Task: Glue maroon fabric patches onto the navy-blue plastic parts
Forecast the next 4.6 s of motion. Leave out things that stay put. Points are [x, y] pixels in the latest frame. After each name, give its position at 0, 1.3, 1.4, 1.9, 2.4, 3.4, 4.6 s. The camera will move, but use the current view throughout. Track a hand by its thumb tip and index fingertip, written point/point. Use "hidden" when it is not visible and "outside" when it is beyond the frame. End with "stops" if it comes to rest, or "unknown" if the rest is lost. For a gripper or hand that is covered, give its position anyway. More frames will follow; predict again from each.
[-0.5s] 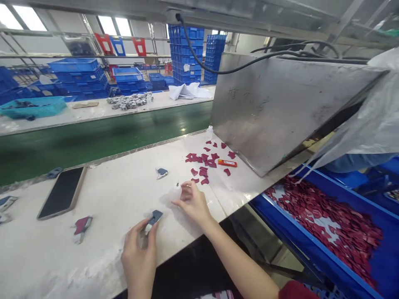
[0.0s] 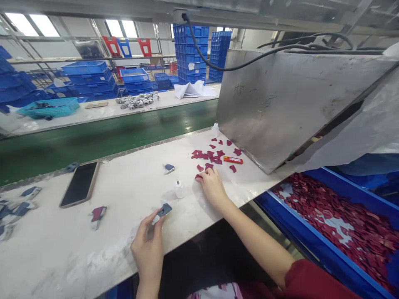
navy-blue and white plastic part: [163, 212] [179, 221] [179, 221] [179, 221] [182, 217] [185, 219] [181, 216]
maroon fabric patch: [199, 177] [180, 218] [181, 218] [181, 218] [183, 219] [187, 224] [182, 215]
left hand: [162, 217]/[158, 212] [180, 228]/[172, 218] [179, 228]/[171, 219] [183, 230]/[173, 219] [180, 225]/[172, 219] [186, 231]/[176, 223] [180, 223]/[173, 217]
right hand: [198, 178]/[197, 179] [186, 217]/[187, 217] [187, 217]/[186, 218] [187, 216]/[186, 219] [186, 219]/[185, 209] [188, 219]/[186, 213] [187, 210]/[180, 208]

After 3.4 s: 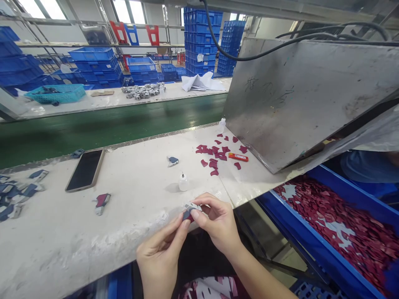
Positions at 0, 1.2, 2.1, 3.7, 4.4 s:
translucent glue bottle: [183, 183] [183, 183] [183, 183] [181, 184] [201, 172]
navy-blue and white plastic part: hidden [222, 115] [222, 115] [222, 115] [184, 113]
maroon fabric patch: [191, 217] [186, 207] [185, 204] hidden hidden
left hand: [189, 224]/[180, 215] [184, 215]/[176, 208] [182, 208]/[177, 204] unknown
right hand: [192, 212]/[191, 206] [192, 203]/[183, 200] [198, 195]/[185, 197] [175, 209]/[171, 186] [196, 180]/[198, 169]

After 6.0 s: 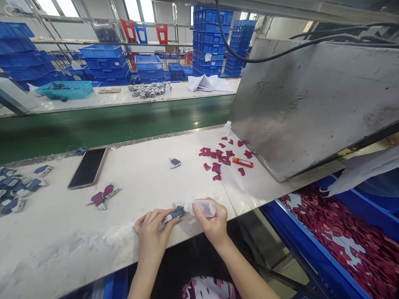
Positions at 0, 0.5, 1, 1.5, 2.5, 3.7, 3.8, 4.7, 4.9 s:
translucent glue bottle: [203, 208] [206, 208] [209, 210] [202, 210] [197, 210] [215, 199] [211, 192] [188, 188] [188, 188]
left hand: [176, 216]/[174, 213] [177, 216]/[174, 214] [178, 217]/[175, 214] [177, 218]/[174, 214] [178, 217]/[174, 213] [177, 216]/[174, 213] [176, 216]/[173, 211] [169, 217]/[165, 210] [178, 221]/[172, 210]
right hand: [195, 206]/[194, 206] [198, 205]/[196, 207] [203, 208]/[202, 213] [194, 209]/[194, 208] [190, 207]/[190, 212] [210, 195]/[210, 202] [204, 192]/[210, 190] [218, 179]/[215, 177] [222, 176]/[217, 178]

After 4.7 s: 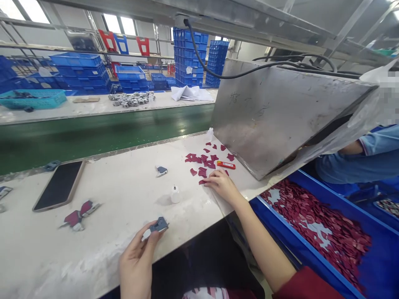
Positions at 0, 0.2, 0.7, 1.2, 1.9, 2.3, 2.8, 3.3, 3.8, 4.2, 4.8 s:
navy-blue and white plastic part: [158, 226] [166, 226] [174, 226] [175, 228] [175, 229] [177, 225] [179, 228] [181, 229] stops
maroon fabric patch: [203, 182] [204, 179] [193, 209] [179, 227] [178, 229] [180, 225] [185, 230] [189, 228] [190, 232] [187, 230] [182, 228]
left hand: [157, 227]/[153, 221] [166, 229]/[160, 219] [176, 229]/[169, 218] [179, 233]/[170, 220] [180, 233]/[173, 221] [179, 230]/[175, 221] [182, 233]/[171, 216] [184, 233]/[172, 217] [188, 237]/[177, 221] [184, 235]/[172, 223] [175, 233]/[173, 223]
right hand: [205, 183]/[202, 182] [208, 180]/[204, 182] [197, 208]/[193, 212] [182, 223]/[183, 223] [182, 223]/[182, 225] [182, 223]/[181, 226] [187, 221]/[179, 220] [195, 217]/[180, 220] [192, 217]/[183, 224] [188, 221]/[178, 220] [179, 246]/[180, 219]

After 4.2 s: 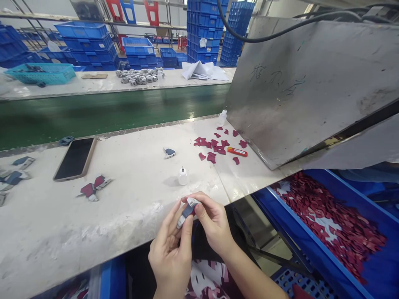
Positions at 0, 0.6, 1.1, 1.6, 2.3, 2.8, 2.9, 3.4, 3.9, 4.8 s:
translucent glue bottle: [183, 176] [183, 176] [183, 176] [183, 176] [183, 176] [183, 176] [183, 176] [183, 176] [183, 176] [194, 187]
navy-blue and white plastic part: [169, 153] [169, 153] [169, 153] [169, 153] [169, 153] [169, 153] [169, 153] [169, 153] [169, 153] [181, 189]
navy-blue and white plastic part: [188, 211] [189, 211] [194, 223] [192, 223] [180, 209] [179, 209] [179, 209] [179, 208] [127, 188] [109, 186]
maroon fabric patch: [194, 212] [188, 209] [188, 218] [186, 218] [185, 212] [184, 212] [184, 212] [184, 212] [128, 186] [109, 185]
left hand: [190, 216]/[179, 203] [181, 213]/[179, 203] [183, 219]/[185, 213] [184, 219]/[186, 212] [183, 213]/[177, 201] [181, 213]/[176, 202] [183, 215]/[176, 203] [181, 213]/[175, 202] [125, 186]/[124, 180] [169, 175]/[177, 176]
right hand: [195, 203]/[185, 200] [185, 224]/[187, 200] [189, 224]/[189, 220] [189, 222]/[188, 222] [188, 209]/[181, 199] [188, 210]/[180, 197] [187, 211]/[180, 199] [184, 210]/[180, 197] [185, 195]/[182, 185] [183, 202]/[184, 180]

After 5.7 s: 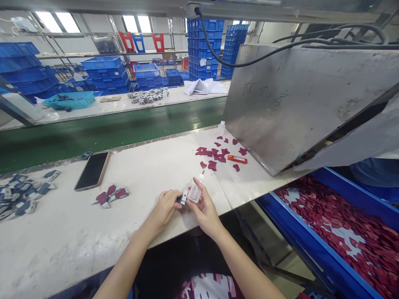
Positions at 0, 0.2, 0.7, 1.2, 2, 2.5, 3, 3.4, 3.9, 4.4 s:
translucent glue bottle: [196, 191] [197, 192] [210, 199] [204, 199] [208, 200] [211, 203] [207, 203] [202, 203] stops
navy-blue and white plastic part: [182, 199] [179, 202] stops
left hand: [179, 202]/[185, 199] [174, 204]/[181, 208] [181, 207]/[180, 204] [184, 207]/[180, 206] stops
right hand: [189, 200]/[193, 179] [188, 202]/[194, 180] [202, 197]/[202, 190] [195, 198]/[195, 195] [201, 197]/[199, 195] [205, 200]/[202, 198] [200, 201]/[199, 199] [194, 201]/[194, 198] [190, 204]/[190, 199] [193, 204]/[192, 202]

